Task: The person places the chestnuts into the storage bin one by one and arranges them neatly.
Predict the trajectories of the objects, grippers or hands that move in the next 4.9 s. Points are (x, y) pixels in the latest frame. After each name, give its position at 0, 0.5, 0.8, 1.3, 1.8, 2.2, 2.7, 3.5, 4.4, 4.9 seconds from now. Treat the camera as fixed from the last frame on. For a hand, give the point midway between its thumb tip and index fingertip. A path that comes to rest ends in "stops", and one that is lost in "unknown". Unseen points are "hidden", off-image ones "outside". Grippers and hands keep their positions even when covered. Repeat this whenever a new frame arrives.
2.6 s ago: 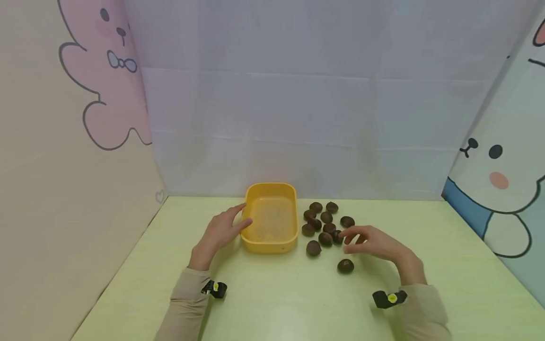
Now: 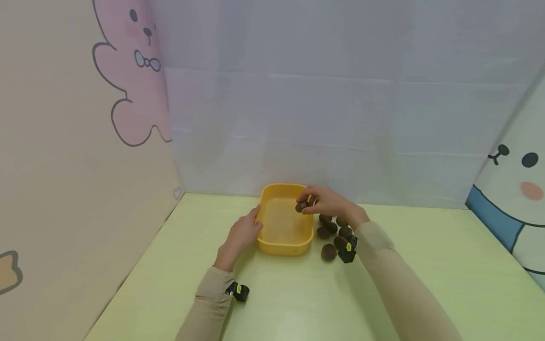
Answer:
dark brown chestnut: (301, 207) (288, 200) (281, 199) (275, 200) (276, 206) stops
right hand: (298, 208) (286, 202) (279, 201) (274, 202) (276, 200) (285, 195) (302, 209) (324, 236) (329, 254) (328, 253)

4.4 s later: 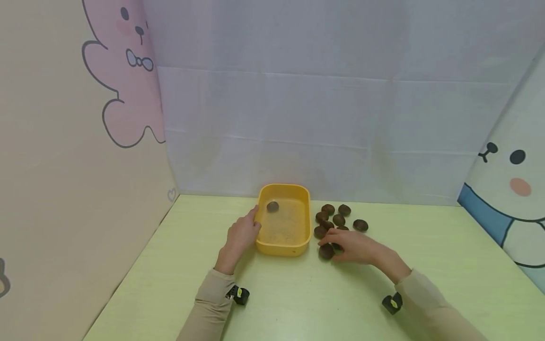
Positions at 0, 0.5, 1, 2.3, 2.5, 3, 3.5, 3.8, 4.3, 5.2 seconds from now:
dark brown chestnut: (326, 251) (326, 251) (327, 243) (307, 217) (303, 214) (293, 212) (286, 207) (280, 206) (271, 203) (270, 210)
right hand: (326, 253) (326, 253) (325, 244) (304, 220) (299, 218) (289, 215) (283, 211) (275, 210) (265, 208) (273, 211)

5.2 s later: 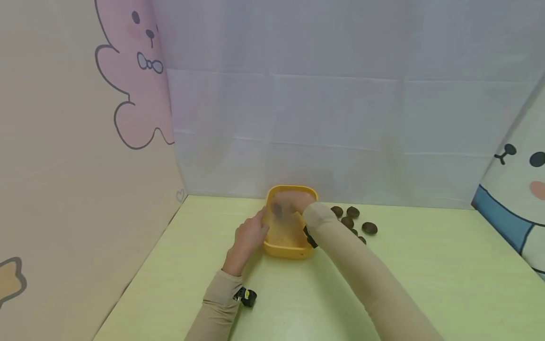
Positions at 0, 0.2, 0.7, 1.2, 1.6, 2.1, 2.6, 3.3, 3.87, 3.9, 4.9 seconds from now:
dark brown chestnut: (329, 235) (329, 235) (329, 235) (329, 235) (329, 235) (329, 235) (329, 235) (329, 235) (329, 233) (329, 233) (329, 218)
right hand: (280, 213) (279, 216) (285, 207) (294, 206) (303, 207) (313, 211) (323, 219) (328, 230) (326, 236) (326, 236) (323, 220)

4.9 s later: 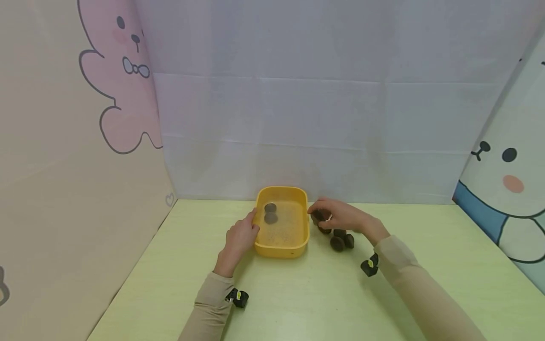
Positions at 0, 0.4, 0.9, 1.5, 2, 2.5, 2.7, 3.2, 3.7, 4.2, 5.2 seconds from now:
dark brown chestnut: (317, 217) (309, 213) (295, 211) (284, 214) (275, 215) (270, 214) (268, 215) (266, 221) (269, 225) stops
right hand: (312, 219) (305, 217) (292, 214) (280, 218) (272, 220) (266, 220) (264, 221) (266, 226) (265, 227) (271, 225) (297, 215)

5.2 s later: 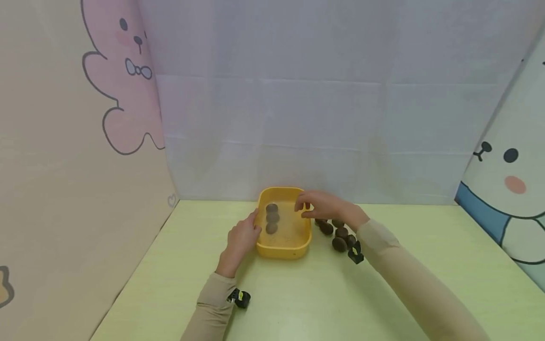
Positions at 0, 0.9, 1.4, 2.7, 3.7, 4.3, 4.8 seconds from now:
dark brown chestnut: (339, 244) (339, 244) (339, 244) (336, 243) (318, 227) (302, 224) (292, 224)
right hand: (298, 215) (316, 229) (328, 238) (335, 245) (316, 229) (300, 228) (291, 229)

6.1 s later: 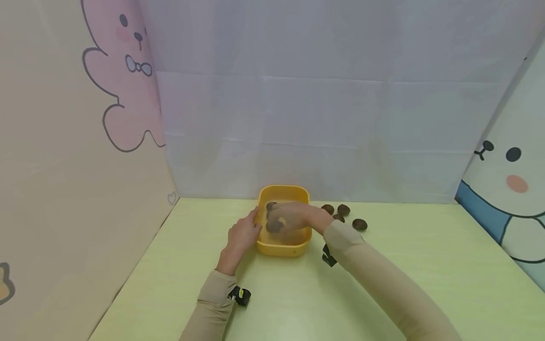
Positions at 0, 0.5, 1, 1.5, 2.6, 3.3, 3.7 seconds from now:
right hand: (272, 231) (271, 232) (268, 232) (270, 227) (302, 215) (317, 221) (323, 224)

